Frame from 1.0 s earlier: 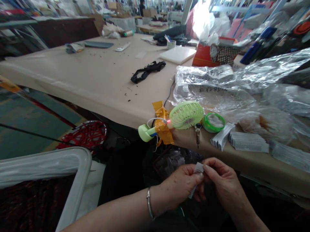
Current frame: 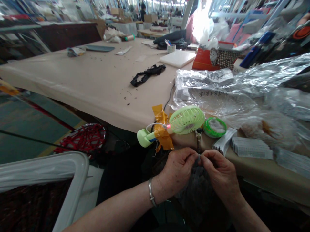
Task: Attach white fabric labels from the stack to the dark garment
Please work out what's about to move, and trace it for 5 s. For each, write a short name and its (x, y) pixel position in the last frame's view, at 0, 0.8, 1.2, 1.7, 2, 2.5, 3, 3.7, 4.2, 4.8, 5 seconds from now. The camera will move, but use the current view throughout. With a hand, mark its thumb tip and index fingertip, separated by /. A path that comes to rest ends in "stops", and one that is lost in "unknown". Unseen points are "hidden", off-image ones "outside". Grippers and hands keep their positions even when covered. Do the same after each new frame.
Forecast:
white fabric label set: (199, 159) (182, 163) hidden hidden hidden hidden hidden hidden hidden hidden hidden
white fabric label set: hidden hidden hidden (227, 154) (223, 178) (217, 182) (222, 185) (216, 188) (215, 190) (212, 188) (210, 190)
white fabric label: hidden hidden hidden hidden hidden (246, 157) (223, 187) hidden hidden hidden hidden
white fabric label: hidden hidden hidden hidden hidden hidden hidden (283, 163) (235, 191) (212, 190) hidden
left hand: (195, 155)/(199, 163) (187, 163)/(190, 157) (189, 170)/(193, 173) (205, 178)/(207, 184) (232, 168)/(231, 173) (220, 169)/(225, 175) (235, 174)/(233, 178) (225, 173)/(226, 181) (227, 177)/(228, 184) (225, 177)/(223, 184) (220, 174)/(220, 182)
right hand: (202, 156)/(202, 161) (223, 148)/(218, 140) (234, 147)/(235, 134) (235, 164)/(228, 159) (233, 195)/(224, 190) (249, 167)/(246, 161) (229, 199)/(221, 200) (279, 180)/(283, 166) (242, 200)/(236, 198) (217, 198)/(209, 196) (220, 206)/(217, 196)

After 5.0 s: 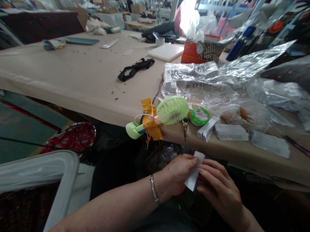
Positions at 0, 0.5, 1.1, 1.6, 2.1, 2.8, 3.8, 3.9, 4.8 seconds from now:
white fabric label set: (194, 171) (197, 184) (191, 176) (188, 174) (186, 158) (185, 147) (179, 149) (175, 146) hidden
left hand: (203, 158)/(204, 164) (213, 172)/(209, 187) (206, 169)/(203, 176) (199, 163)/(200, 171) (190, 158)/(191, 169) (182, 143)/(186, 149) (178, 148)/(182, 151) (177, 150)/(180, 145) (212, 149)/(214, 155)
right hand: (203, 184)/(200, 175) (203, 176)/(196, 169) (200, 169)/(197, 157) (198, 164)/(196, 158) (191, 155)/(192, 158) (187, 146)/(187, 147) (203, 150)/(201, 148) (210, 146)/(209, 139) (222, 160)/(221, 148)

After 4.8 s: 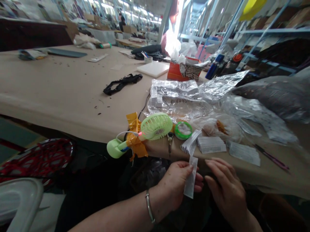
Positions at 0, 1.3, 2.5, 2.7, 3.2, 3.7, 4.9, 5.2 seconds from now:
white fabric label set: (191, 177) (192, 184) (187, 187) (185, 187) (185, 188) (186, 195) (182, 200) (180, 198)
left hand: (196, 164)/(198, 169) (198, 174)/(197, 175) (200, 178)/(196, 181) (193, 175)/(191, 178) (194, 175)/(192, 180) (198, 183)/(199, 194) (194, 193)/(193, 201) (191, 193)/(191, 198)
right hand: (206, 175)/(203, 163) (197, 195)/(190, 194) (193, 193)/(185, 192) (192, 193)/(184, 193) (191, 197)/(183, 194) (193, 179)/(195, 183) (188, 189)/(183, 173) (188, 188)/(183, 175)

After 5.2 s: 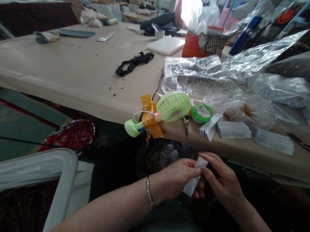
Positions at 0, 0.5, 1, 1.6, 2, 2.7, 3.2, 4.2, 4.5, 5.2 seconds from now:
white fabric label set: (195, 177) (191, 176) (187, 162) (186, 146) (186, 144) (185, 148) hidden hidden hidden hidden
white fabric label set: hidden hidden hidden hidden hidden hidden hidden (206, 158) (201, 164) (205, 166)
left hand: (208, 173)/(208, 177) (205, 169)/(203, 176) (195, 159)/(195, 170) (183, 144)/(187, 150) (183, 142)/(187, 149) (181, 146)/(184, 154) (174, 157)/(179, 159) (214, 149)/(212, 153) (205, 152)/(209, 156) (213, 158)/(211, 159)
right hand: (204, 168)/(199, 157) (201, 167)/(197, 155) (192, 155)/(192, 160) (188, 145)/(188, 148) (189, 143)/(188, 146) (190, 153)/(189, 148) (207, 121)/(207, 113) (215, 171)/(208, 170) (225, 147)/(227, 135) (210, 177)/(202, 177)

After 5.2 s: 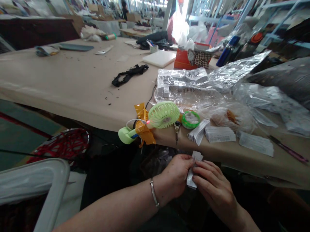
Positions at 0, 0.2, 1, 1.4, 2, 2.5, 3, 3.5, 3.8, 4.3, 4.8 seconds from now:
white fabric label set: (194, 170) (193, 171) (191, 174) (194, 175) (190, 172) (191, 175) (189, 183) (191, 191) (187, 183) (183, 182) (180, 181)
left hand: (201, 162)/(200, 163) (200, 157)/(199, 162) (196, 161)/(196, 166) (196, 163)/(199, 167) (197, 163)/(195, 166) (195, 163)/(200, 169) (200, 175)/(200, 181) (203, 186)/(203, 194) (198, 175)/(199, 184) (195, 175)/(194, 184) (190, 170)/(192, 179)
right hand: (199, 180)/(192, 181) (200, 180)/(193, 180) (246, 161)/(246, 150) (240, 168)/(242, 166) (195, 182)/(188, 182) (203, 168)/(204, 163) (197, 169)/(196, 168) (203, 189)/(194, 177) (195, 173)/(190, 159) (192, 172)/(187, 161) (189, 168)/(188, 165)

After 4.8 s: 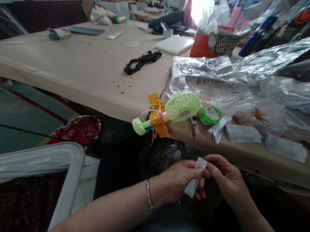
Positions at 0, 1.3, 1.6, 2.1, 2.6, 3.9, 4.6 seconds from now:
white fabric label set: (195, 177) (190, 167) (190, 168) (190, 167) (190, 171) (192, 146) (193, 144)
left hand: (209, 169)/(209, 177) (194, 156)/(199, 158) (195, 158)/(200, 161) (194, 159)/(200, 162) (199, 165)/(201, 170) (190, 144)/(192, 150) (190, 141)/(192, 150)
right hand: (206, 165)/(203, 162) (185, 187)/(205, 161) (186, 185)/(204, 160) (186, 183)/(200, 159) (202, 161)/(199, 158) (196, 145)/(194, 148) (195, 143)/(194, 146)

